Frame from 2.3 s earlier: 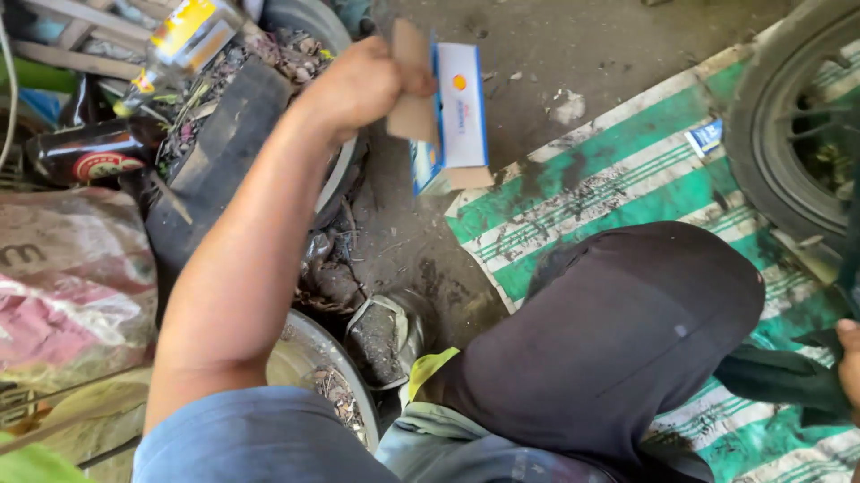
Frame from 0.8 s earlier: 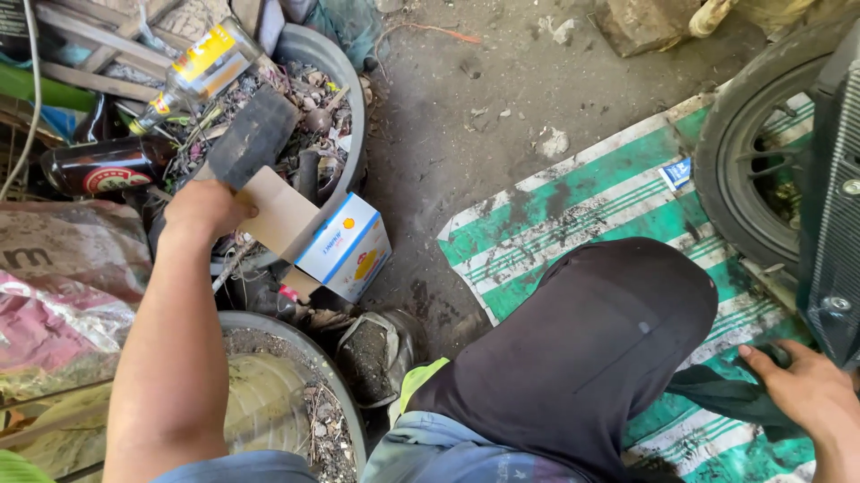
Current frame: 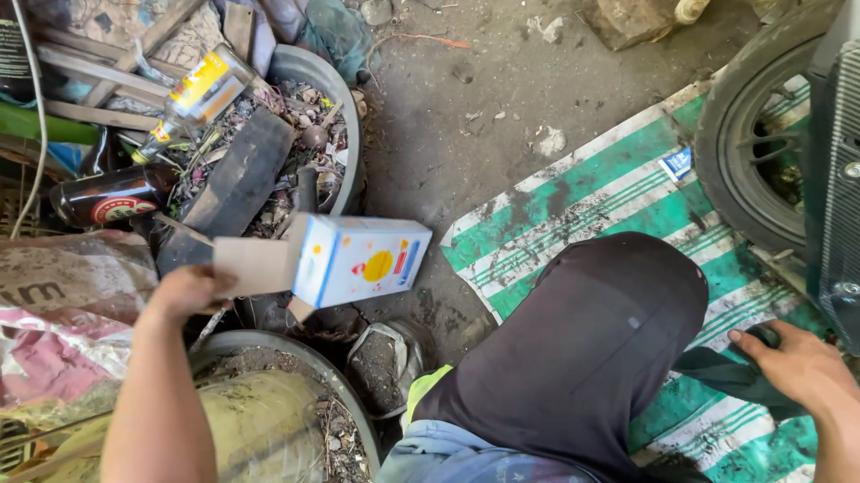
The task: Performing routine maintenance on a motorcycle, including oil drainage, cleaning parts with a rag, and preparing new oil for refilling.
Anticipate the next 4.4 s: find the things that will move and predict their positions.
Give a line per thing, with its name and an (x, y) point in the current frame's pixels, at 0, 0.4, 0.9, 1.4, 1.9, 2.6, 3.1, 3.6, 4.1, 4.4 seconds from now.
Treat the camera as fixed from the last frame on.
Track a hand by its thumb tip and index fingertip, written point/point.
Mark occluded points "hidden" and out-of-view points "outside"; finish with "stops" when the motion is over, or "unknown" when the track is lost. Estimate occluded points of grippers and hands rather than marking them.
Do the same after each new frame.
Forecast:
white and blue cardboard box: (349, 260) (352, 268) (349, 282) (445, 291) hidden hidden hidden hidden hidden hidden
dark green rag: (732, 372) (735, 375) (767, 383) outside (823, 409) (854, 427) outside outside outside hidden
left hand: (230, 280)/(222, 281) (242, 300)/(230, 304) (253, 270)/(212, 265) (798, 404)/(784, 362) (782, 368)/(768, 372) (833, 366)/(753, 365) (777, 425)/(770, 412) (642, 383)/(642, 372) (659, 389)/(663, 371) (814, 346)/(824, 325)
right hand: (735, 336)/(770, 347) (738, 335)/(773, 331) (777, 351)/(794, 337) (852, 380)/outside (770, 424)/(776, 412) (798, 427)/(818, 411) outside outside outside outside

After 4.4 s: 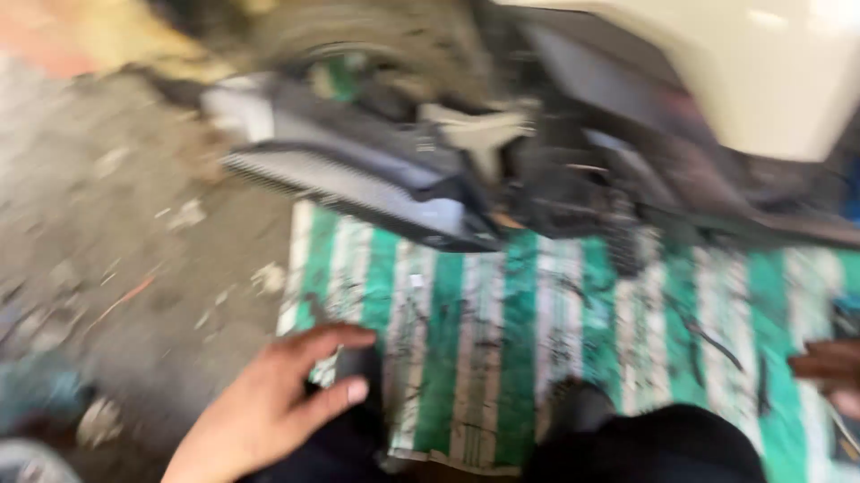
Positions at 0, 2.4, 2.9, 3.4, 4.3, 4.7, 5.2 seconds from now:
flat rounded wooden block: hidden (171, 213) (237, 345) (328, 345) (436, 355) (488, 343) (511, 263)
left hand: (356, 389)/(370, 343) (125, 244)/(124, 254) (139, 361)/(147, 354) (280, 331)/(258, 323) (363, 368)/(363, 344) (422, 367)/(427, 369) (473, 301)/(479, 298)

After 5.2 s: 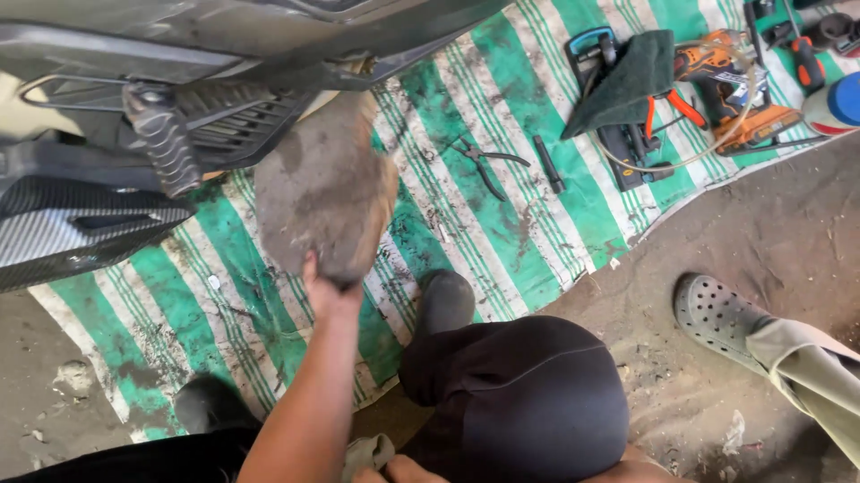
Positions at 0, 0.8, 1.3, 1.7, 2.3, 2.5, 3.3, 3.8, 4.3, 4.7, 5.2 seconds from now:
flat rounded wooden block: (322, 188) (340, 226) (330, 267) (363, 180) (369, 179) (339, 171) (297, 169) (297, 169) (338, 168) (378, 144) (378, 144)
left hand: (304, 249)/(319, 239) (306, 314)/(320, 302) (284, 342)/(307, 335) (260, 216)/(277, 225) (355, 320)/(356, 321) (369, 296)/(372, 297) (355, 313)/(359, 313) (327, 259)/(335, 267) (317, 230)/(307, 217) (305, 286)/(302, 284) (322, 324)/(293, 299)

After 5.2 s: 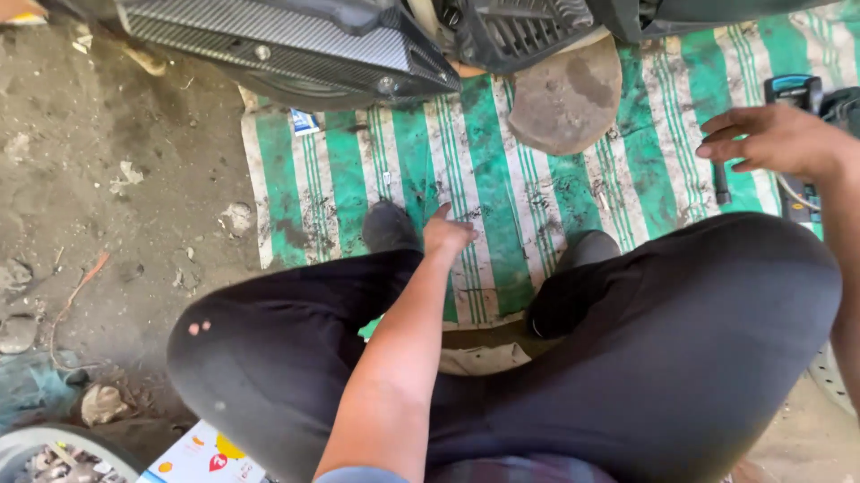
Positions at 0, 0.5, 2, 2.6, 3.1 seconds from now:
flat rounded wooden block: (566, 97) (566, 97) (523, 120) (503, 108) (503, 108)
left hand: (474, 234)/(448, 206) (474, 267)/(477, 246) (493, 158)/(484, 143) (422, 205)/(418, 207) (359, 159)/(406, 151)
right hand: (706, 155)/(709, 138) (712, 200)/(713, 176) (578, 109)/(574, 114) (626, 201)/(612, 185) (445, 188)/(454, 201)

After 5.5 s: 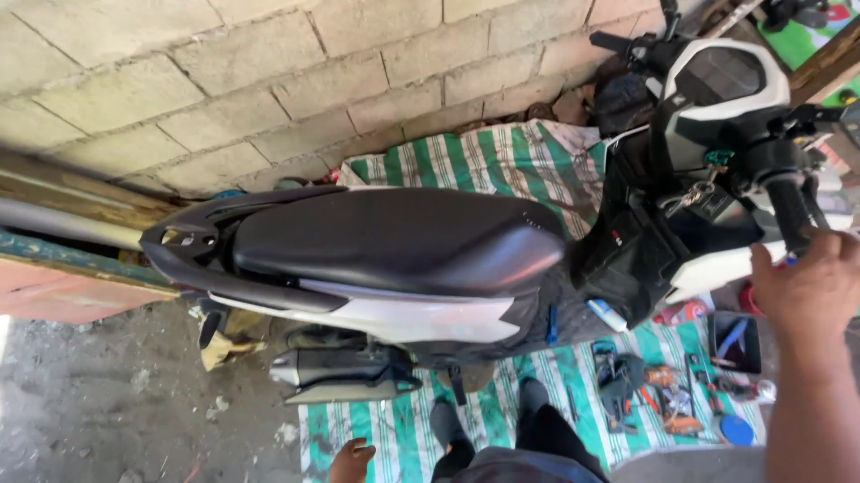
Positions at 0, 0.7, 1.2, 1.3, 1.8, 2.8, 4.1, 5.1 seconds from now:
bunch of keys: (695, 196) (695, 196) (695, 196) (695, 196) (695, 196) (674, 204) (694, 201) (691, 219)
left hand: (380, 447)/(371, 441) (452, 442)/(449, 435) (616, 313)/(612, 310) (637, 307)/(630, 304) (688, 249)/(689, 215) (680, 224)/(666, 224) (658, 170)/(671, 127) (670, 177)/(708, 110)
right hand: (762, 256)/(807, 248) (729, 243)/(766, 253) (745, 244)/(775, 256) (747, 246)/(777, 259) (747, 252)/(780, 267) (749, 254)/(781, 267) (859, 293)/(779, 274) (677, 236)/(676, 249)

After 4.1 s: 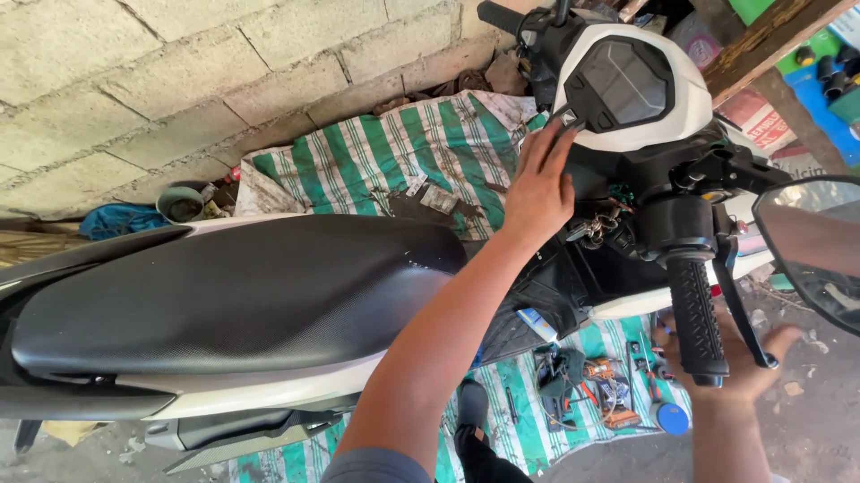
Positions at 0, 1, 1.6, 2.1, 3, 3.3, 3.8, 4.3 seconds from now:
bunch of keys: (601, 221) (613, 223) (608, 205) (606, 219) stops
left hand: (563, 179)/(572, 130) (583, 181)/(619, 105) (584, 188)/(606, 106) (589, 195)/(608, 111) (584, 195)/(604, 111) (582, 194)/(604, 110) (582, 190)/(608, 110) (582, 186)/(607, 107)
right hand: (779, 321)/(697, 298) (602, 237)/(602, 251) (604, 208)/(592, 223) (611, 216)/(602, 215) (611, 218)/(604, 210) stops

